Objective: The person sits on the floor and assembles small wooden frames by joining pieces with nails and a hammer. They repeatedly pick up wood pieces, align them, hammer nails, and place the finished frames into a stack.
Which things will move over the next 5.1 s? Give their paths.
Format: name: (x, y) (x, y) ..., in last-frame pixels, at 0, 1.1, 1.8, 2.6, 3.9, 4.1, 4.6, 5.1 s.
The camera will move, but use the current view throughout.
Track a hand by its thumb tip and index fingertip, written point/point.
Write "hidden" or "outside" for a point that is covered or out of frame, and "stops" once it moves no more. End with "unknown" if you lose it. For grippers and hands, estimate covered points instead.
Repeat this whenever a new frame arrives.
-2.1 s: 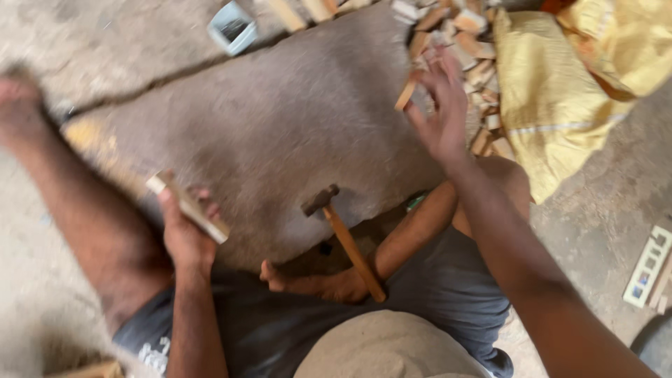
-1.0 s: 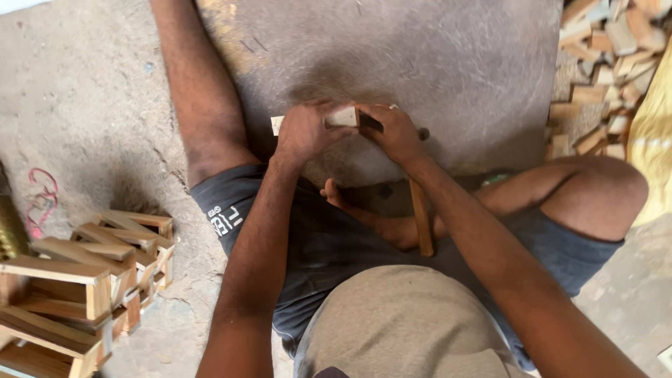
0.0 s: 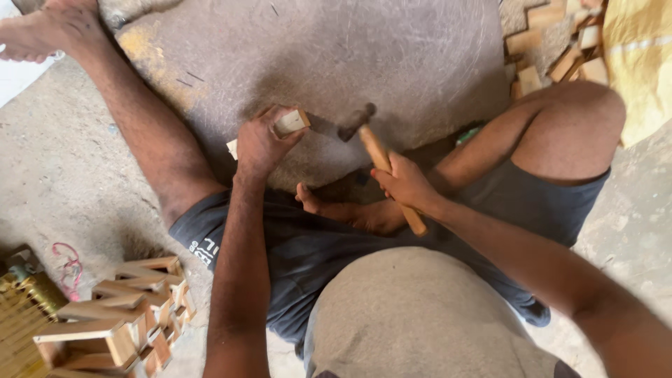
wooden-handled hammer: (379, 158) (396, 141) (402, 187) stops
long pale wooden strip: (271, 132) (267, 114) (304, 127) (204, 121) (239, 116) (231, 124) (226, 125) (228, 132)
short brown wooden block: (303, 118) (237, 70) (270, 103) (250, 142) (273, 139) (264, 149) (266, 156) (256, 155)
short pale wooden block: hidden hidden outside (334, 103) hidden hidden hidden hidden
short orange wooden block: hidden hidden hidden hidden outside (373, 70) (311, 141) (301, 135)
left hand: (304, 132)/(294, 112) (238, 91)/(238, 92) (272, 103)/(254, 93) (177, 103)/(167, 77) (223, 84)/(216, 64) (213, 94)/(206, 74) (179, 101)/(194, 74) (214, 120)/(222, 96)
right hand: (369, 168)/(376, 158) (402, 167)/(413, 159) outside (341, 104)/(334, 92) (472, 8)/outside (369, 86)/(378, 47) (315, 150)/(309, 127) (303, 145)/(293, 124)

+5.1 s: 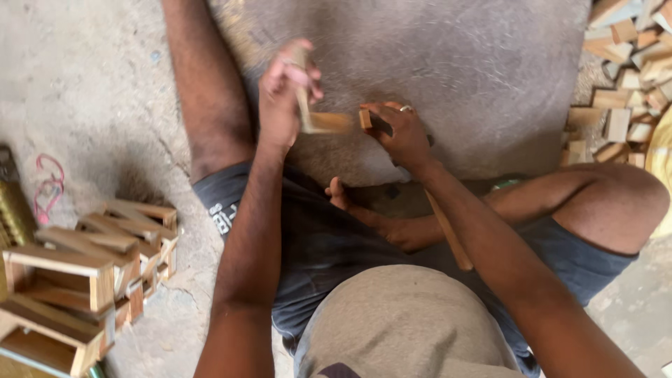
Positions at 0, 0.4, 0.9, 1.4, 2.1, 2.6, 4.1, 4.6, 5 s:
wooden-handled hammer: (437, 208) (437, 208) (437, 208) (473, 176) (420, 190) (420, 190) (412, 182) (400, 175) (427, 154)
long pale wooden strip: (302, 92) (327, 123) (323, 123) (328, 117) (337, 107) (337, 112) hidden hidden hidden
short brown wooden block: (328, 123) hidden hidden hidden (299, 108) (300, 116) hidden hidden hidden
short orange wooden block: (365, 119) (370, 118) (366, 119) (368, 113) (380, 102) (374, 108) hidden hidden hidden
long pale wooden strip: hidden hidden hidden hidden hidden outside (347, 112) stops
left hand: (301, 75)/(315, 53) (366, 132)/(362, 101) (363, 129)/(361, 102) (363, 128)/(362, 103) (314, 117)/(311, 96) (315, 134)/(310, 105) (382, 124)/(378, 95) stops
right hand: (364, 129)/(363, 105) (365, 128)/(366, 106) (378, 142)/(393, 101) (439, 193)/(439, 184) (461, 76)/(469, 68) outside (414, 173)/(421, 149) (402, 188)/(418, 174) (434, 170)/(443, 144)

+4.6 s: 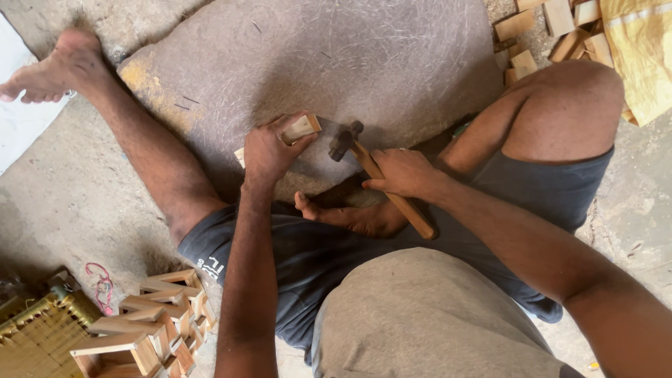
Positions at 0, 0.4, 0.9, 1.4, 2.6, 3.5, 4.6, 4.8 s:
wooden-handled hammer: (373, 170) (372, 148) (367, 153) (395, 128) (357, 143) (383, 156) (374, 134) (378, 128)
long pale wooden strip: hidden hidden hidden hidden hidden (158, 228) outside outside
long pale wooden strip: (281, 138) (280, 139) (277, 142) (260, 146) (278, 136) (107, 239) outside outside
left hand: (316, 137)/(305, 113) (316, 135)/(304, 114) (321, 140)/(303, 100) (242, 118)/(240, 101) (317, 129)/(296, 106) (133, 222)/(119, 224) (82, 370)/outside (67, 324)/(72, 318)
right hand: (368, 186)/(383, 165) (368, 168)/(371, 138) (357, 170)/(353, 145) (384, 150)/(392, 146) (365, 158)/(365, 134) (371, 176)/(382, 168) (370, 158)/(383, 130) (363, 142)/(376, 115)

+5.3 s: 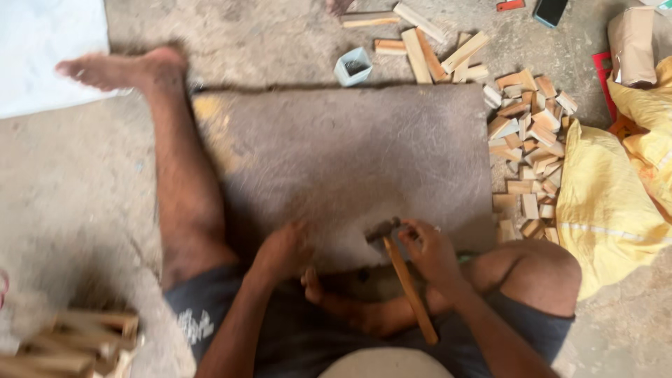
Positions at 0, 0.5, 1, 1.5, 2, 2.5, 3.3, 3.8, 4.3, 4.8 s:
long pale wooden strip: (416, 56) (411, 43) (316, 209) (289, 218) (288, 210) (294, 214) (278, 215) (276, 222) (270, 234) (296, 231)
short pale wooden block: hidden hidden hidden hidden hidden hidden (362, 222) (344, 226) (340, 228) (331, 229)
left hand: (309, 257)/(310, 243) (316, 231)/(316, 205) (319, 210)/(321, 197) (280, 204)/(292, 187) (271, 187)/(291, 183) (276, 187)/(292, 191) (268, 186)/(276, 178) (257, 187)/(279, 172) (245, 198)/(274, 186) (324, 228)/(319, 202)
right hand: (402, 231)/(407, 218) (407, 72)/(424, 59) (336, 231)/(335, 218) (386, 302)/(420, 278) (574, 157)/(576, 170) (508, 161)/(506, 145) (356, 237)/(361, 214) (342, 238)/(344, 235) (339, 244)/(343, 229) (335, 241)/(330, 220)

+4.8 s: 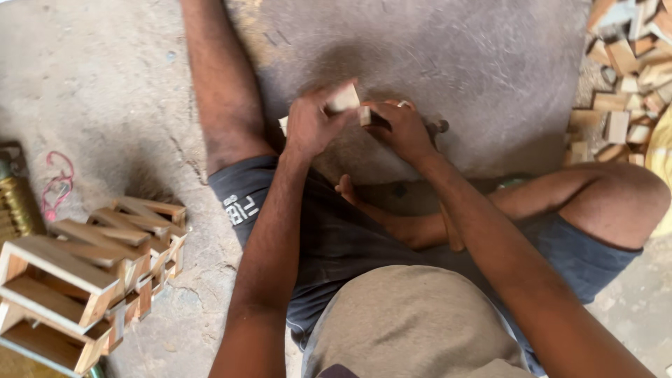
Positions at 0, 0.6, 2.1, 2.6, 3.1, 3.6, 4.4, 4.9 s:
wooden-handled hammer: (443, 200) (443, 200) (443, 200) (443, 200) (443, 200) (443, 200) (443, 200) (425, 174)
long pale wooden strip: (321, 109) (330, 120) (355, 113) (358, 121) (293, 84) (281, 80) (333, 113) (334, 116)
short pale wooden block: (364, 116) (366, 114) (329, 81) (333, 93) (322, 115) (317, 123) hidden hidden
short orange wooden block: hidden hidden hidden (635, 68) (403, 105) (347, 114) (370, 109) (373, 113)
left hand: (356, 112)/(351, 81) (362, 128)/(360, 99) (328, 95)/(313, 84) (352, 105)/(343, 64) (289, 53)/(293, 29) (248, 47)/(265, 23) (367, 123)/(364, 95) (366, 126)/(363, 101)
right hand: (368, 129)/(364, 105) (363, 128)/(362, 99) (616, 98)/(612, 82) (621, 71)/(624, 62) (412, 104)/(415, 76) (351, 126)/(350, 101) (367, 124)/(367, 97) (416, 177)/(422, 177)

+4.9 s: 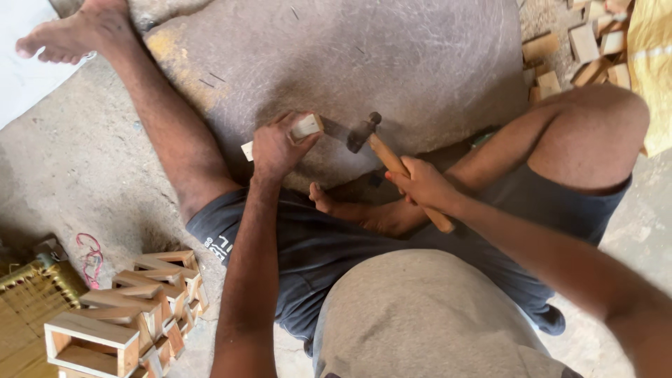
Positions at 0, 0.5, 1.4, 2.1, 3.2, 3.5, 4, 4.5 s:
wooden-handled hammer: (394, 165) (371, 133) (382, 159) (382, 159) (382, 159) (384, 155) (386, 124) (371, 153)
long pale wooden strip: (284, 136) (283, 137) (268, 106) (286, 116) (289, 134) hidden hidden hidden
short orange wooden block: (318, 123) (316, 124) (301, 97) (309, 93) hidden hidden hidden hidden
long two-tone wooden strip: hidden hidden outside (432, 48) (279, 123) (288, 124) (294, 135) (290, 133)
left hand: (318, 136)/(308, 114) (322, 138)/(291, 84) (203, 95)/(190, 77) (308, 126)/(291, 86) (317, 123)/(305, 97) (327, 126)/(313, 100) (328, 125)/(315, 106) (325, 126)/(315, 94)
right hand: (382, 171)/(392, 168) (387, 162)/(394, 152) outside (462, 71)/(451, 71) (393, 138)/(401, 120) (371, 153)/(389, 143) (381, 144)/(388, 111) (371, 166)/(373, 144)

